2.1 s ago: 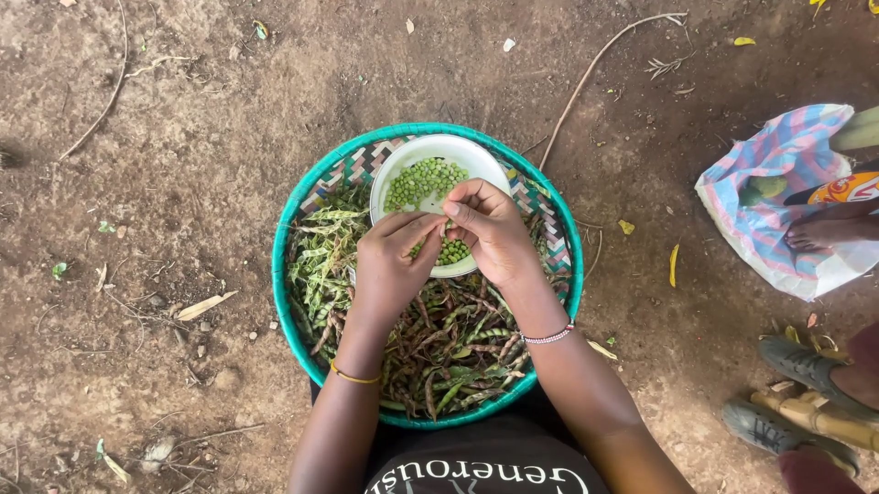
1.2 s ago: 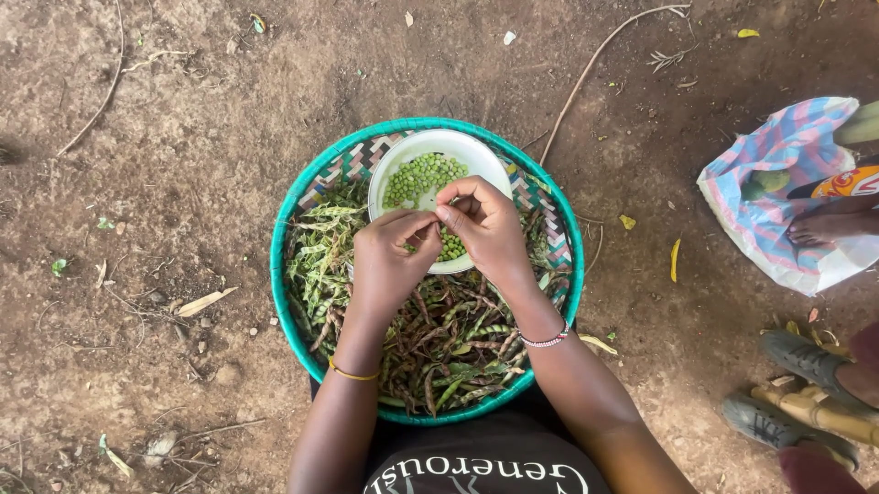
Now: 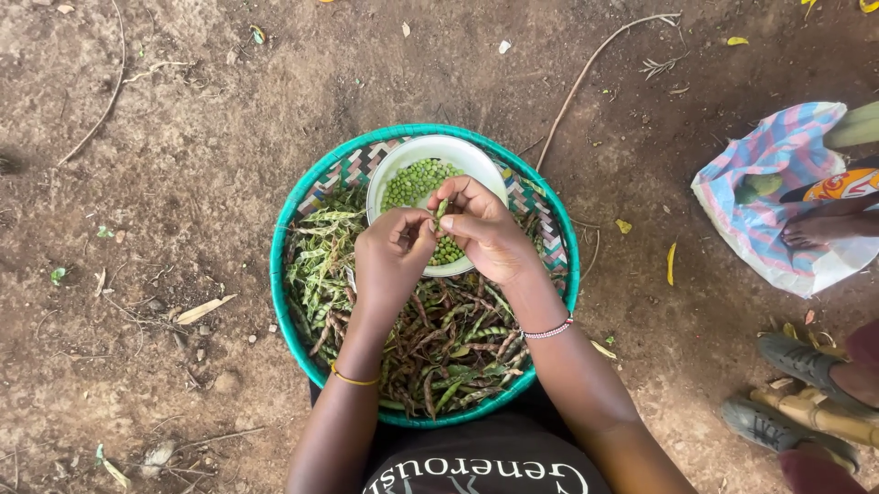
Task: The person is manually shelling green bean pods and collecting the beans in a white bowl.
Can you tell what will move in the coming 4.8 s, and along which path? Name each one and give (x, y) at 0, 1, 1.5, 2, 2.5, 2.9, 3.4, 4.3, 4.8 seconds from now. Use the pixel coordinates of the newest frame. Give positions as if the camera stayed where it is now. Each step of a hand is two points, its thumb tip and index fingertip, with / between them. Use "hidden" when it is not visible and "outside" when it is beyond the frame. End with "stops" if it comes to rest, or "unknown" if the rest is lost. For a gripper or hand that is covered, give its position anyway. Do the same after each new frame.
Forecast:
green bean pod: (439, 213) (441, 217) (434, 218) (439, 211) (427, 214) (430, 219) (421, 221) (430, 218) (435, 229)
left hand: (425, 223)/(430, 224) (434, 216)/(431, 211) (424, 218)/(430, 225) (432, 217)/(432, 214) (418, 216)/(426, 218) (420, 222)/(429, 223) (413, 220)/(421, 222) (406, 221)/(421, 222) (423, 215)/(445, 227)
right hand: (441, 225)/(443, 196) (441, 207)/(445, 198) (441, 207)/(441, 201) (441, 201)/(449, 194) (429, 214)/(431, 206) (434, 213)/(429, 208) (426, 221)/(427, 210) (444, 213)/(437, 205) (439, 218)/(434, 216)

